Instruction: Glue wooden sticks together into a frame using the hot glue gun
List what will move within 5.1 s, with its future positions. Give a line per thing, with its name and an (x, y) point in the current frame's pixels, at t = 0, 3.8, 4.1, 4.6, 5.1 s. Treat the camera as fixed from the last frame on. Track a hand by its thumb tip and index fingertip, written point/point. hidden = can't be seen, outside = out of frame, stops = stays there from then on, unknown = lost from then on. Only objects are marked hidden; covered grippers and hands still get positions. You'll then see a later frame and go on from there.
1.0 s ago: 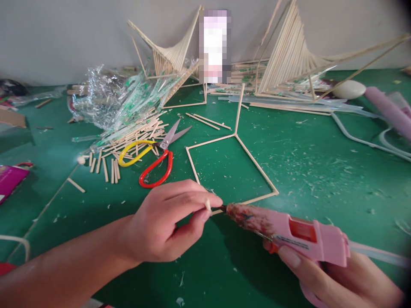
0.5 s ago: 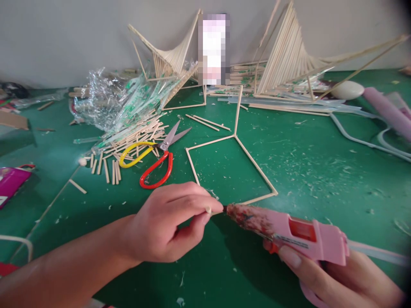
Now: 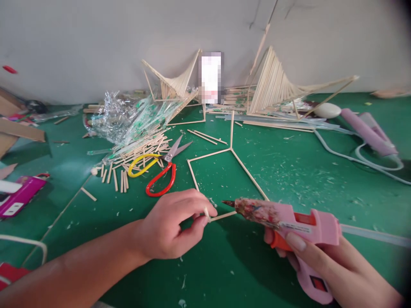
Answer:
pink hot glue gun with orange trigger: (293, 228) (290, 215) stops
single wooden stick: (207, 215) (209, 235) (208, 234) (207, 231) (205, 231)
left hand: (204, 215)/(222, 218) (204, 229)/(224, 232) (203, 229)/(225, 232) (208, 239)/(224, 216) (205, 234)/(213, 229)
right hand: (284, 230)/(270, 240) (277, 216)/(280, 240) (279, 216)/(273, 236) (279, 213)/(267, 225) (278, 216)/(268, 228)

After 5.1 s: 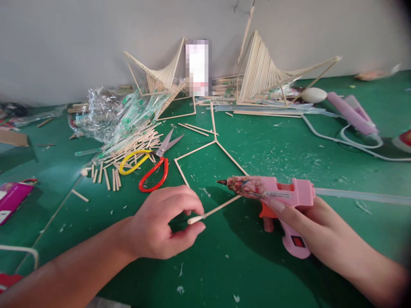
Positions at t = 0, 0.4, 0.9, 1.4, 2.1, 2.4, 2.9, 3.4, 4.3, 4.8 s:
single wooden stick: (196, 219) (194, 220) (188, 217) (188, 217) (188, 217) (188, 217) (186, 224) (187, 228) (202, 216) (203, 232)
left hand: (198, 222)/(204, 216) (194, 222)/(207, 204) (183, 185)/(189, 184) (134, 140)/(136, 146) (174, 176)/(181, 152) (160, 168)/(165, 146) (161, 213)/(162, 220) (167, 219)/(175, 218) (205, 222)/(217, 225) (203, 230)/(219, 232)
right hand: (266, 198)/(259, 212) (267, 196)/(264, 218) (266, 196)/(268, 220) (267, 200)/(267, 222) (265, 195)/(269, 221) (267, 195)/(269, 221) (267, 197)/(274, 224) (267, 199)/(269, 224) (266, 199)/(260, 214) (266, 200)/(253, 209)

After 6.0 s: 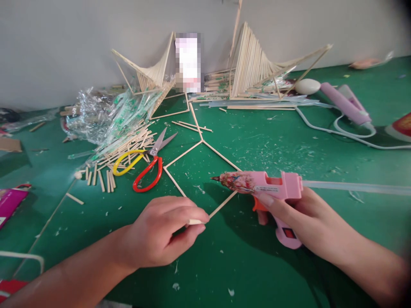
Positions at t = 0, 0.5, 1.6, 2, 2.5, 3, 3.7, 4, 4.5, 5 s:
single wooden stick: (195, 222) (194, 223) (199, 231) (200, 228) (200, 227) (201, 228) (206, 232) (212, 233) (215, 233) (222, 248)
left hand: (198, 224)/(210, 221) (200, 225)/(213, 220) (201, 228)/(213, 228) (201, 227)/(211, 221) (200, 226)/(210, 223) (201, 226)/(211, 220) (202, 226)/(211, 222) (202, 225)/(211, 221) (202, 223)/(211, 220) (206, 228)/(212, 230)
right hand: (255, 190)/(249, 206) (256, 192)/(250, 207) (257, 192)/(252, 208) (257, 193)/(256, 214) (257, 193)/(254, 213) (256, 193)/(251, 209) (255, 192)/(247, 203) (256, 191)/(249, 206) (256, 194)/(250, 210) (256, 192)/(253, 210)

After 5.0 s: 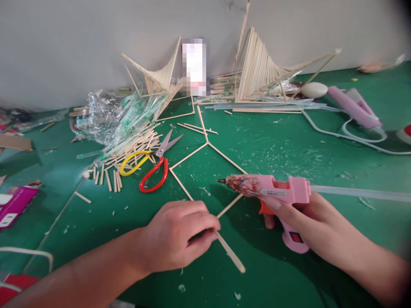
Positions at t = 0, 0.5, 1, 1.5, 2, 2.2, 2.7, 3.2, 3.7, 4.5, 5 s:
single wooden stick: (229, 251) (211, 236) (216, 242) (212, 236) (211, 234) (211, 235) (216, 234) (219, 239) (214, 230) (214, 238) (214, 240)
left hand: (213, 230)/(218, 232) (209, 229)/(218, 229) (210, 232)/(218, 227) (208, 228)/(216, 227) (208, 228)/(217, 227) (209, 228)/(217, 227) (210, 228)/(218, 228) (212, 232)/(220, 222) (211, 227)/(217, 226) stops
right hand: (264, 196)/(259, 214) (263, 195)/(260, 216) (263, 195)/(257, 211) (263, 196)/(258, 213) (263, 197)/(258, 213) (263, 196)/(255, 210) (262, 194)/(260, 215) (263, 194)/(260, 213) (263, 193)/(262, 214) (265, 194)/(266, 216) (265, 194)/(268, 218)

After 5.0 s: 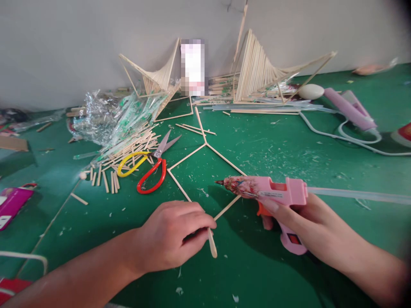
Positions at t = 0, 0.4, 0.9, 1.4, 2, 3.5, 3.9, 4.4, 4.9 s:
right hand: (263, 196)/(266, 220) (263, 197)/(263, 218) (262, 196)/(265, 220) (264, 199)/(267, 223) (260, 197)/(262, 219) (261, 196)/(260, 217) (262, 198)/(258, 216) stops

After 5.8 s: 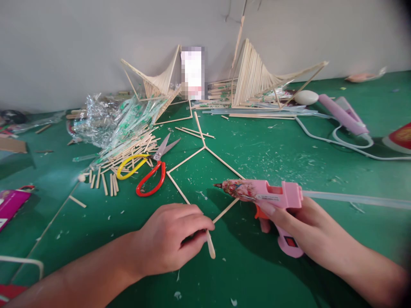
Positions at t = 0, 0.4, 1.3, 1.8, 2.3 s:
single wooden stick: (210, 243) (210, 243) (210, 241) (210, 238) (209, 232)

